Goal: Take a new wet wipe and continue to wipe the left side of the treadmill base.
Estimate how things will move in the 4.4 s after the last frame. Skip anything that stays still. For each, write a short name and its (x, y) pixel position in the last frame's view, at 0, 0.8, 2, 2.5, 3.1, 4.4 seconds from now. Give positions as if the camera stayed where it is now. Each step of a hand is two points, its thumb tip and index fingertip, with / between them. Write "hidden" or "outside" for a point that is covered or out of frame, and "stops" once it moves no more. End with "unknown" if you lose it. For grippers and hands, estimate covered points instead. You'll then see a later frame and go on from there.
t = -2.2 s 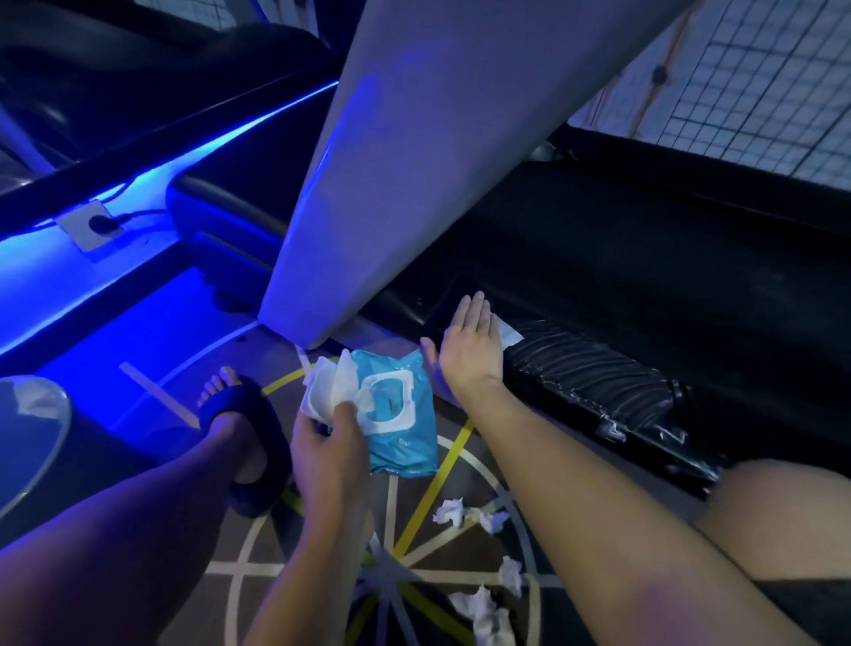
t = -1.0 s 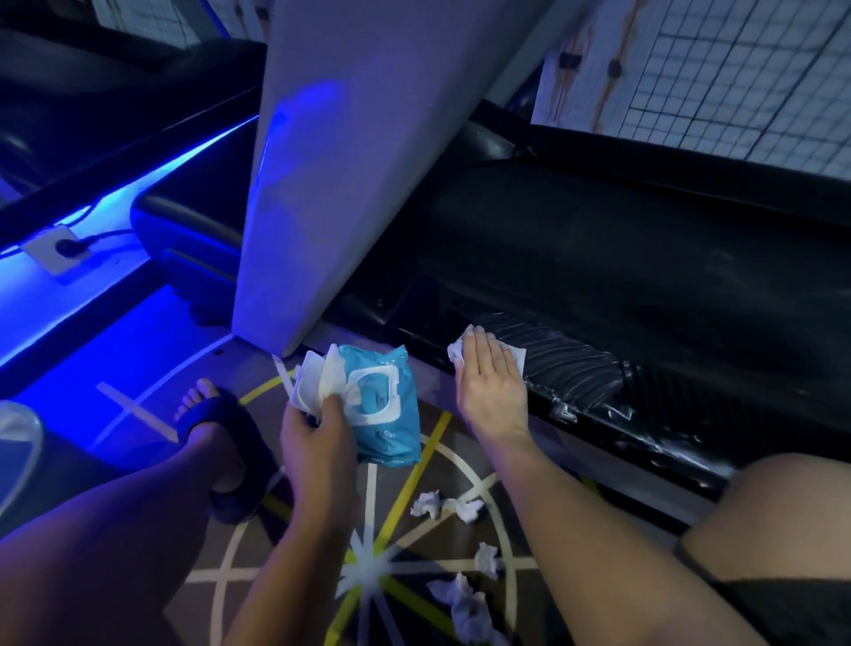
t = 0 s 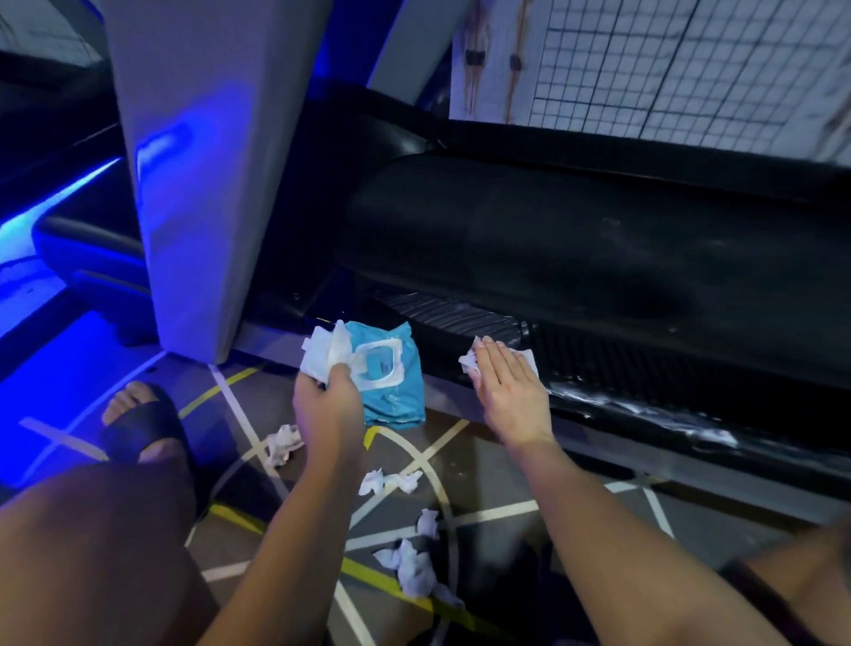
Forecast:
teal wet wipe pack: (382, 372) (383, 356) (317, 379) (294, 379) (298, 361) (308, 356)
white wet wipe: (499, 362) (515, 378) (420, 316) (381, 240) (352, 291) (411, 303)
white wet wipe: (340, 349) (338, 332) (269, 357) (249, 355) (254, 337) (267, 333)
left hand: (341, 365)/(333, 349) (338, 347)/(319, 335) (269, 376)/(269, 362) (250, 365)/(248, 357) (257, 351)/(251, 337) (268, 350)/(265, 335)
right hand: (478, 368)/(488, 342) (520, 344)/(517, 382) (411, 302)/(403, 302) (374, 227)/(379, 229) (362, 284)/(367, 291) (413, 305)/(423, 287)

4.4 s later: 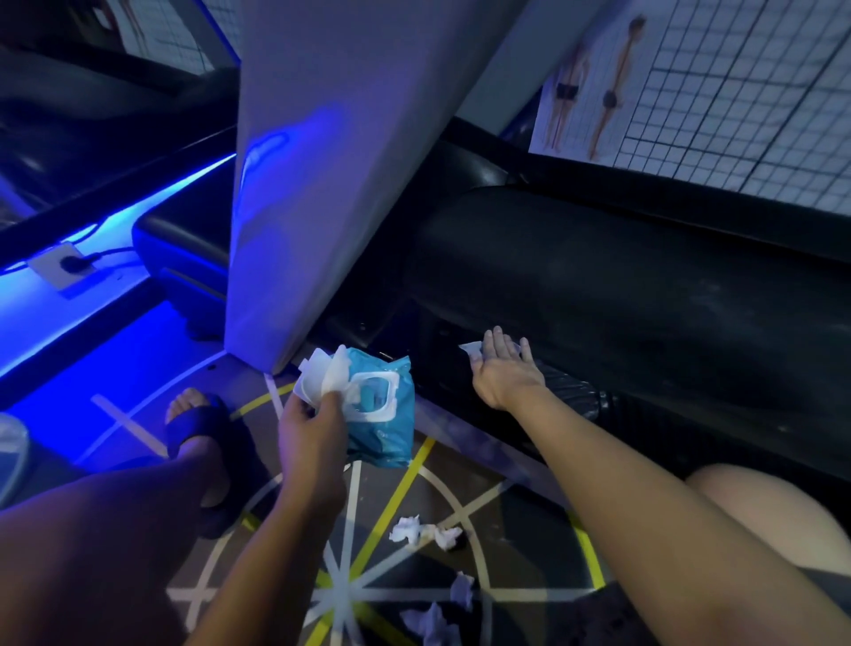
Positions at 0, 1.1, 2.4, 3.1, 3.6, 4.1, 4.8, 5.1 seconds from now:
teal wet wipe pack: (374, 405) (429, 416) (368, 435) (380, 419) (413, 433) (421, 438) (432, 451) (427, 445)
white wet wipe: (479, 350) (579, 393) (472, 356) (474, 351) (544, 380) (585, 415) (607, 398) (606, 421)
white wet wipe: (336, 374) (395, 382) (332, 404) (345, 389) (380, 401) (385, 403) (398, 419) (393, 415)
left hand: (335, 393)/(334, 375) (390, 397)/(376, 382) (333, 427)/(335, 409) (343, 412)/(339, 390) (383, 414)/(378, 392) (386, 427)/(380, 399) (394, 446)/(392, 423) (392, 441)/(387, 413)
right hand: (481, 354)/(493, 334) (597, 398)/(594, 375) (457, 348)/(467, 351) (465, 357)/(466, 354) (549, 381)/(543, 389) (602, 421)/(585, 411) (608, 387)/(602, 392) (608, 412)/(599, 418)

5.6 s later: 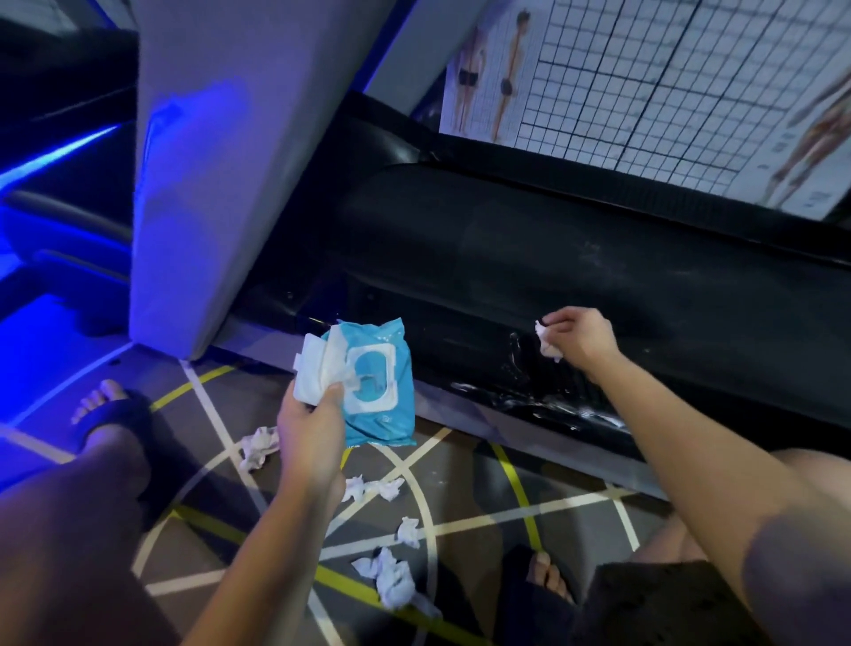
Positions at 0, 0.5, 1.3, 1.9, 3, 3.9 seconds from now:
teal wet wipe pack: (371, 381) (370, 389) (359, 386) (366, 389) (327, 410) (340, 448)
white wet wipe: (547, 341) (516, 339) (508, 332) (520, 384) (460, 342) (435, 515)
white wet wipe: (335, 361) (337, 364) (328, 363) (333, 366) (289, 390) (292, 412)
left hand: (338, 383)/(330, 356) (333, 386)/(331, 366) (328, 388)/(323, 368) (328, 389)/(317, 365) (291, 419)/(289, 397) (296, 441)/(292, 427)
right hand: (543, 330)/(545, 330) (518, 332)/(518, 346) (508, 326)/(508, 326) (536, 381)/(533, 389) (467, 341)/(471, 344) (474, 500)/(467, 500)

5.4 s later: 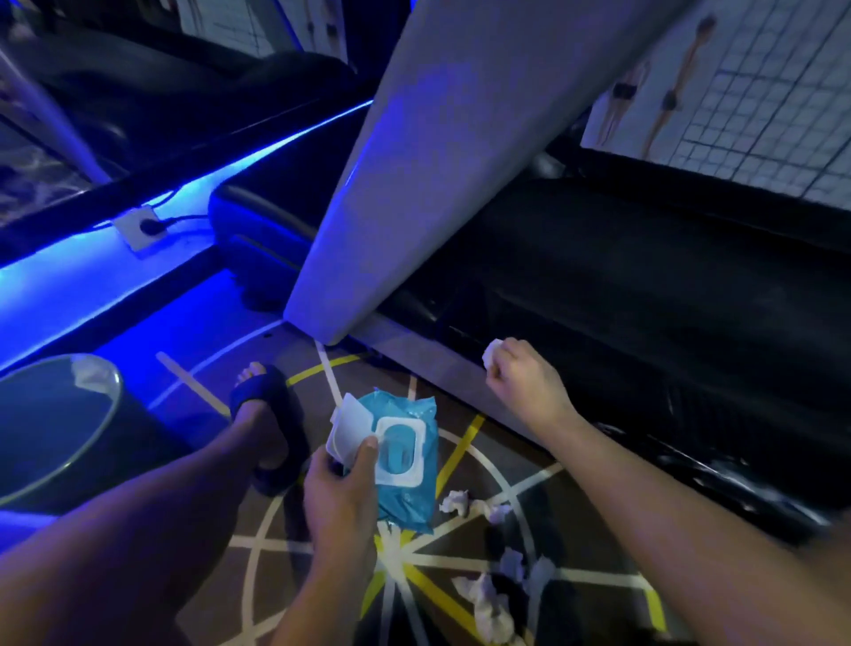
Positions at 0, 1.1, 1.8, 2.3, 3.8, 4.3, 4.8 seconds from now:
teal wet wipe pack: (398, 457) (450, 374) (439, 381) (494, 406) (530, 406) (464, 415) (459, 433)
white wet wipe: (493, 353) (601, 325) (562, 340) (679, 381) (684, 445) (634, 392) (578, 394)
left hand: (372, 437)/(358, 427) (422, 351)/(411, 343) (411, 364)/(400, 353) (469, 383)/(459, 368) (509, 384)/(488, 368) (441, 397)/(420, 379) (434, 415)/(418, 398)
right hand: (501, 370)/(498, 369) (595, 321)/(595, 340) (511, 335)/(537, 322) (642, 383)/(662, 373) (710, 466)/(677, 443) (654, 398)/(632, 391) (574, 416)/(567, 401)

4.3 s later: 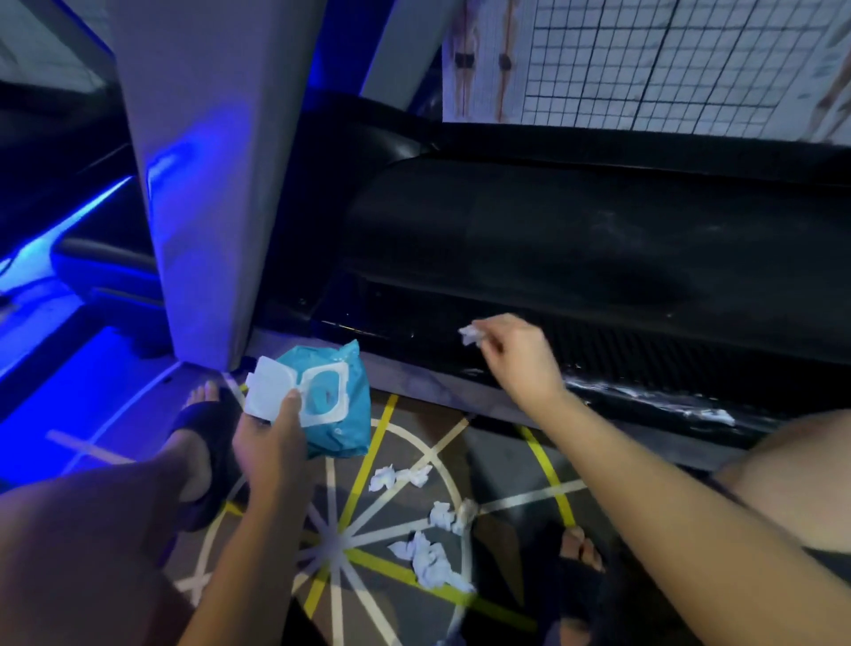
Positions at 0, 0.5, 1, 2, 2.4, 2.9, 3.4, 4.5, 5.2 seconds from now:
teal wet wipe pack: (324, 398) (327, 415) (315, 418) (322, 410) (353, 396) (353, 403) (378, 396) (442, 344) (394, 363)
white wet wipe: (472, 334) (443, 350) (417, 329) (418, 362) (462, 378) (446, 399) (495, 382) (572, 397) (558, 375)
left hand: (294, 388)/(276, 379) (297, 406)/(283, 396) (285, 410)/(272, 399) (292, 403)/(278, 393) (321, 383)/(310, 381) (323, 397)/(308, 387) (345, 387)/(332, 377) (409, 329)/(392, 320) (364, 352)/(347, 346)
right hand: (486, 335)/(472, 334) (443, 369)/(437, 359) (429, 331)/(413, 318) (433, 377)/(423, 363) (474, 393)/(467, 376) (455, 416)/(447, 402) (513, 401)/(497, 379) (594, 432)/(570, 404) (584, 426)/(562, 384)

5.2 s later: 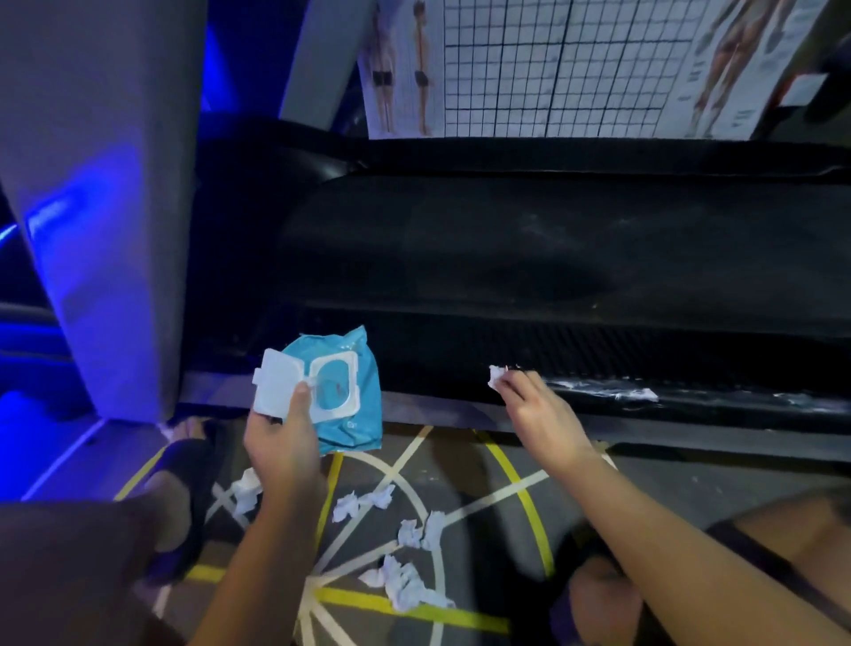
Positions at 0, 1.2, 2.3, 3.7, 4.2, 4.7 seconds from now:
teal wet wipe pack: (334, 390) (375, 367) (382, 376) (374, 369) (365, 370) (359, 370)
white wet wipe: (499, 377) (509, 360) (499, 358) (527, 351) (497, 371) (488, 354)
left hand: (300, 384)/(282, 380) (343, 362)/(324, 358) (350, 370)/(333, 365) (344, 365)/(329, 360) (333, 368)/(318, 365) (326, 366)/(309, 366)
right hand: (528, 422)/(503, 385) (515, 362)/(507, 366) (511, 351)/(501, 361) (523, 347)/(527, 351) (500, 375)/(498, 375) (486, 355)/(491, 358)

